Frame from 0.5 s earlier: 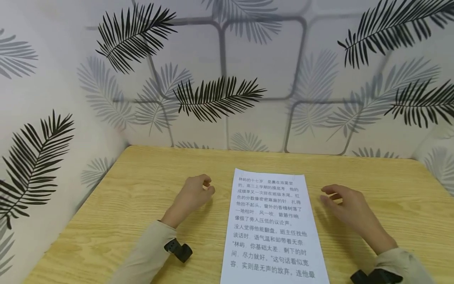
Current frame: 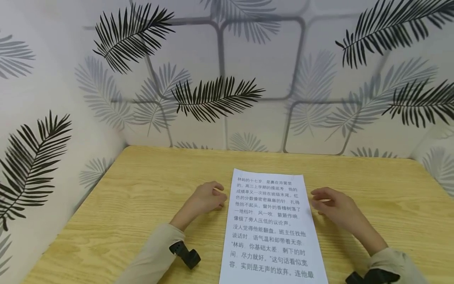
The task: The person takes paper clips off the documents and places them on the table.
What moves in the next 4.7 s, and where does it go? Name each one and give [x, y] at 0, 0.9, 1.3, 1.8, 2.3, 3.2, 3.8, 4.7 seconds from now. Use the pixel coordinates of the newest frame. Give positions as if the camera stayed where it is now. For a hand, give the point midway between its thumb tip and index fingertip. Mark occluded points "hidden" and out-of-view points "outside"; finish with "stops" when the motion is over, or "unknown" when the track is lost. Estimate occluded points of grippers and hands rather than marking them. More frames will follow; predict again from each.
small white paper clip: hidden hidden hidden hidden [310, 161] [310, 161] [302, 155] [308, 158]
left hand: [227, 189] [231, 184] [238, 191] [235, 190] [234, 185] [229, 178] [230, 180] [233, 181]
right hand: [305, 193] [306, 193] [301, 198] [299, 198] [311, 176] [314, 149] [302, 150] [305, 153]

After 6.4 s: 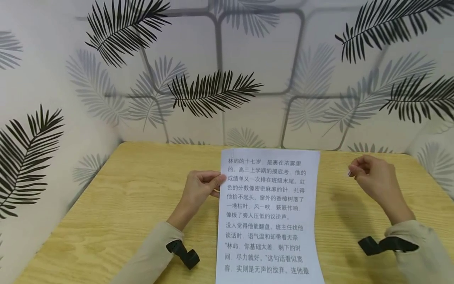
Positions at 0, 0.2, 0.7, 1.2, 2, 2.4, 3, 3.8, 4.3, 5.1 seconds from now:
small white paper clip: [349, 173] [352, 180] [351, 194] [356, 204] [352, 208] stops
right hand: [341, 165] [344, 170] [343, 184] [350, 197] [340, 177] [317, 154] [284, 141] [234, 149] stops

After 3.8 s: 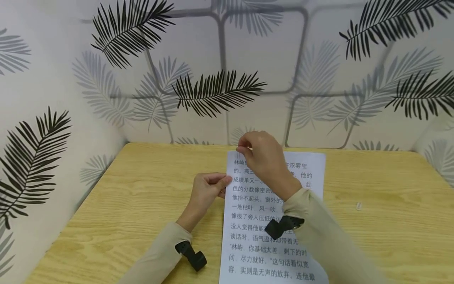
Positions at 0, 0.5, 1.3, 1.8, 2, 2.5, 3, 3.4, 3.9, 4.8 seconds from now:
small white paper clip: [238, 154] [235, 154] [237, 154] [236, 154] [237, 155] [238, 155] [243, 147] [256, 140] [276, 139] [311, 143]
right hand: [239, 148] [235, 149] [238, 149] [236, 149] [238, 151] [240, 152] [245, 145] [257, 137] [274, 136] [307, 139]

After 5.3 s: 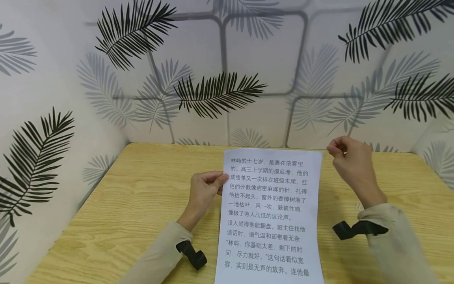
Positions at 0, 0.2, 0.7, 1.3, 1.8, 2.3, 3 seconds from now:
printed white paper sheets: [270, 218] [270, 218] [269, 218] [270, 217] [270, 218] [268, 215] [273, 226]
small white paper clip: [328, 152] [334, 159] [342, 180] [350, 199] [354, 204] stops
left hand: [230, 173] [230, 173] [230, 173] [230, 172] [230, 173] [229, 172] [234, 185]
right hand: [323, 149] [328, 153] [336, 172] [344, 190] [340, 190] unknown

